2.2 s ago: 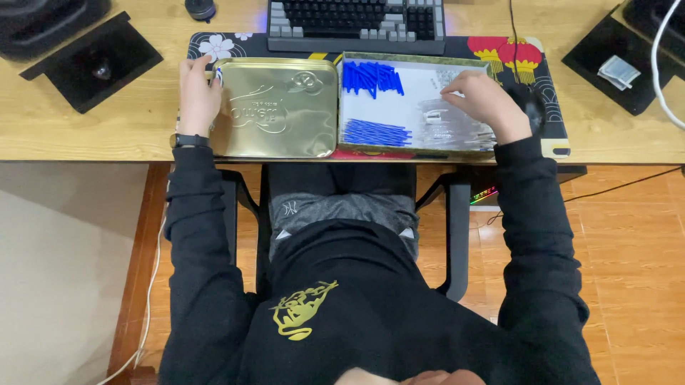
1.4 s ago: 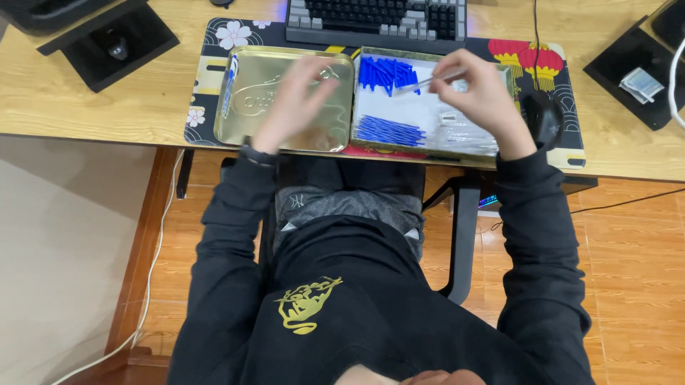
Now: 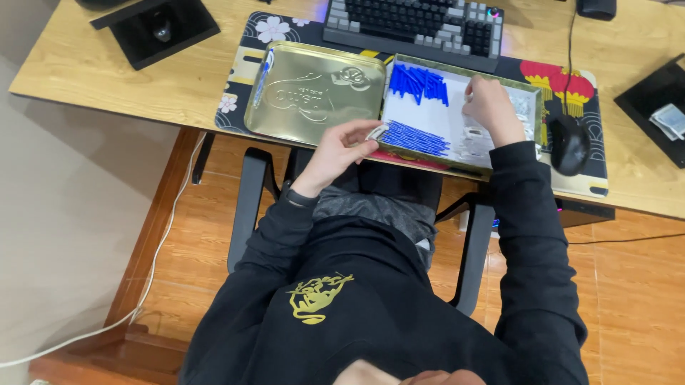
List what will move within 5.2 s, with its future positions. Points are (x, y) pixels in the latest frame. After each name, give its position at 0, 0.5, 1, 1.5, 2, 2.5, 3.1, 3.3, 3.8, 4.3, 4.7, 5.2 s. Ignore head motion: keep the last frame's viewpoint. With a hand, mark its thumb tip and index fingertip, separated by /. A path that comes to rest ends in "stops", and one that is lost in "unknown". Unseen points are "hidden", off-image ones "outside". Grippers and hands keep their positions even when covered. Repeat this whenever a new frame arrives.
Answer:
clear pen barrel with white clip: (374, 134) (370, 132) (377, 152) (376, 150) (374, 145) (371, 145) (363, 138) (366, 142) (366, 144) (368, 141) stops
thin blue ink refill: hidden hidden hidden hidden hidden (410, 130) (425, 134) (426, 134) (423, 125) (411, 126) (395, 129) hidden
left hand: (379, 143)/(379, 120) (374, 137)/(380, 120) (389, 155)/(392, 140) (388, 156)/(389, 138) (385, 148)/(386, 130) (385, 146)/(387, 129) (377, 139)/(379, 131) (381, 142)/(383, 136) (382, 144)/(382, 140) (382, 143)/(384, 134) (383, 144)/(387, 125) (382, 145)/(388, 123)
right hand: (469, 108)/(469, 101) (450, 103)/(447, 94) (398, 145)/(396, 137) (393, 147)/(391, 141) (412, 129)/(413, 123) (416, 128)/(415, 125) (412, 132)/(406, 130) (411, 134)/(406, 131) (422, 125)/(414, 122) (421, 118)/(412, 122) (406, 133)/(401, 113) (425, 84)/(430, 85)

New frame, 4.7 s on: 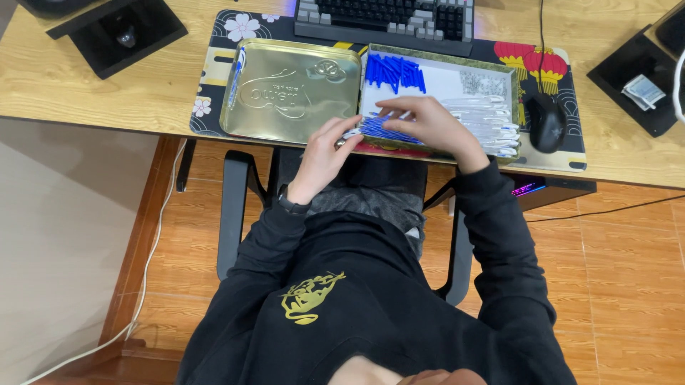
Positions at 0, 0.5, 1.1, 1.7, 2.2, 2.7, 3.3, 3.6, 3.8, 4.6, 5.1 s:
clear pen barrel with white clip: (348, 135) (351, 136) (349, 134) (351, 135) (345, 141) (360, 147) (353, 147) (344, 143) (345, 144) (350, 150) (351, 149)
blue pen plunger tube: hidden hidden hidden hidden (402, 58) (392, 133) (380, 136) (392, 131) (395, 132) (378, 143) (375, 143)
left hand: (361, 138)/(363, 119) (361, 139)/(364, 117) (358, 137)/(363, 118) (359, 139)/(365, 121) (359, 138)/(365, 127) (371, 149)/(376, 138) (368, 146)/(371, 137) (358, 138)/(364, 131) (343, 128)/(349, 122) (371, 148)/(373, 138) (369, 149)/(371, 139)
right hand: (383, 125)/(377, 106) (400, 74)/(405, 75) (418, 65)/(415, 69) (419, 63)/(419, 69) (407, 70)/(405, 60) (390, 134)/(391, 122) (382, 138)/(377, 130) (398, 131)/(391, 126) (401, 130)/(394, 126) (385, 142)/(377, 132) (388, 143)/(385, 135)

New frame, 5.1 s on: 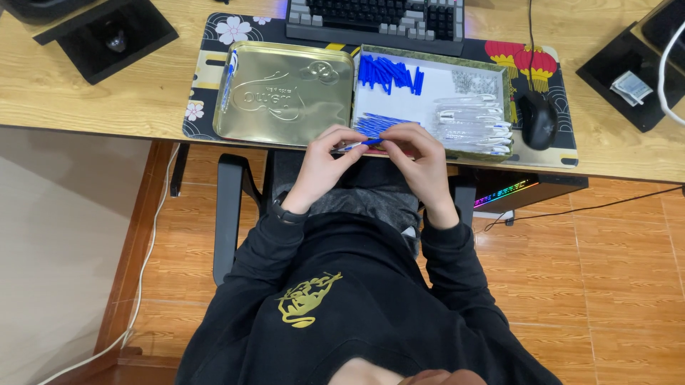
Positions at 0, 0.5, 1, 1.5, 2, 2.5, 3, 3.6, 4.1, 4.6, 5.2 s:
clear pen barrel with white clip: (348, 148) (352, 145) (360, 145) (366, 156) (370, 148) (372, 154) (373, 148) (377, 150) (369, 152) (308, 92) (265, 82)
blue pen plunger tube: (371, 141) (371, 144) (374, 144) (381, 160) (387, 150) (385, 156) (392, 148) (390, 151) (383, 153) (322, 79) (273, 75)
left hand: (366, 148)/(367, 137) (368, 150)/(367, 135) (369, 151)/(371, 135) (366, 155)/(368, 152) (366, 151)/(371, 143) (368, 153)/(373, 149) (368, 151)/(373, 142) (367, 150)/(372, 147) (368, 153)/(375, 142) (311, 103)/(309, 91) (268, 85)/(261, 89)
right hand: (385, 141)/(381, 133) (380, 148)/(378, 142) (379, 148)/(379, 143) (389, 160)/(372, 151) (406, 145)/(373, 138) (397, 149)/(374, 146) (407, 141)/(373, 137) (400, 144)/(372, 142) (397, 146)/(374, 142) (428, 142)/(405, 128) (423, 145)/(408, 141)

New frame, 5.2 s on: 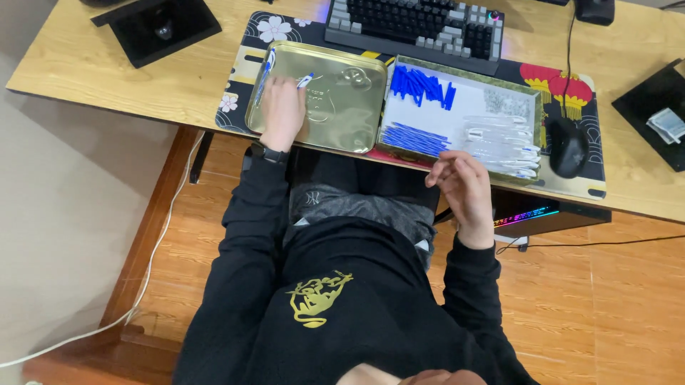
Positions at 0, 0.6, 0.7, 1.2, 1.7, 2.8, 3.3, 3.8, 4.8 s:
clear pen barrel with white clip: (301, 83) (298, 82) (298, 82) (313, 69) (305, 70) (279, 66) (271, 59) (281, 71) (281, 71)
blue pen plunger tube: (309, 77) (306, 75) (307, 74) (323, 57) hidden hidden hidden hidden hidden
left hand: (304, 87)/(295, 89) (300, 85)/(290, 85) (301, 85)/(291, 84) (315, 71)/(311, 70) (293, 77)/(300, 68) (269, 77)/(272, 76) (264, 74)/(263, 74) (311, 82)/(309, 82) (388, 130)/(389, 113)
right hand: (453, 161)/(438, 155) (448, 157)/(436, 154) (448, 158)/(436, 154) (449, 157)/(436, 155) (446, 157)/(434, 154) (441, 156)/(429, 153) (441, 156)/(429, 153) (506, 106)/(496, 112) (462, 98)/(461, 92)

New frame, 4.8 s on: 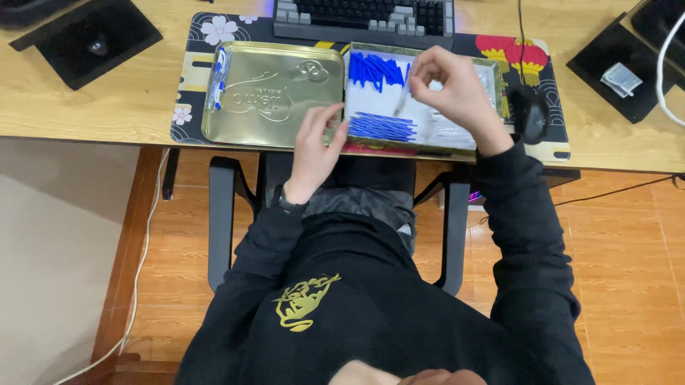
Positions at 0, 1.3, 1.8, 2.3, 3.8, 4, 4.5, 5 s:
clear pen barrel with white clip: (405, 94) (309, 139) (314, 141) (323, 139) (350, 149) (350, 147) (332, 136) (333, 140)
black wired computer mouse: (530, 114) (530, 114) (530, 114) (530, 114) (530, 114) (530, 114) (519, 103) (511, 105)
left hand: (343, 125)/(341, 106) (313, 120)/(319, 109) (321, 124)/(325, 112) (335, 130)/(337, 120) (358, 150)/(362, 141) (359, 151)/(363, 141) (342, 140)/(346, 124) (343, 143)/(350, 126)
right hand: (411, 82)/(410, 76) (444, 66)/(446, 77) (440, 69)/(442, 73) (442, 84)/(442, 83) (365, 148)/(362, 141) (385, 140)/(384, 123) (513, 104)/(534, 88) (505, 108)/(515, 89)

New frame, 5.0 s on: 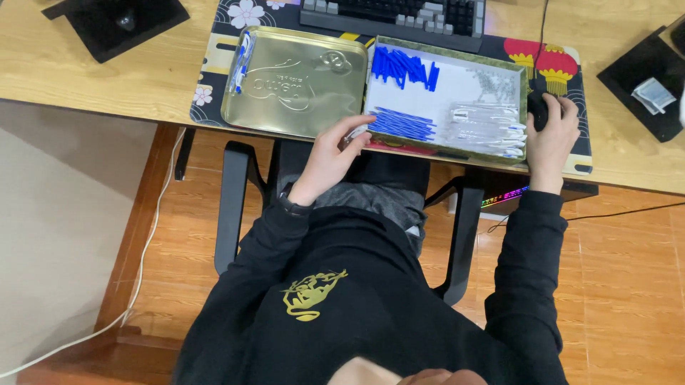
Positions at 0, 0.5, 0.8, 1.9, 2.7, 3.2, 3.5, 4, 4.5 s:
black wired computer mouse: (539, 112) (539, 112) (541, 109) (542, 109) (551, 121) (546, 118) (537, 109) stops
left hand: (366, 136)/(375, 119) (368, 137)/(375, 120) (368, 138)/(378, 121) (369, 136)/(378, 121) (347, 115)/(344, 107) (332, 106)/(327, 100) (334, 108)/(332, 97) (332, 109)/(335, 95) (328, 108)/(333, 90)
right hand: (532, 115)/(545, 97) (532, 115)/(546, 98) (535, 115)/(550, 95) (537, 113)/(553, 95) (571, 110)/(580, 101) (543, 112)/(563, 96) (529, 113)/(543, 95) stops

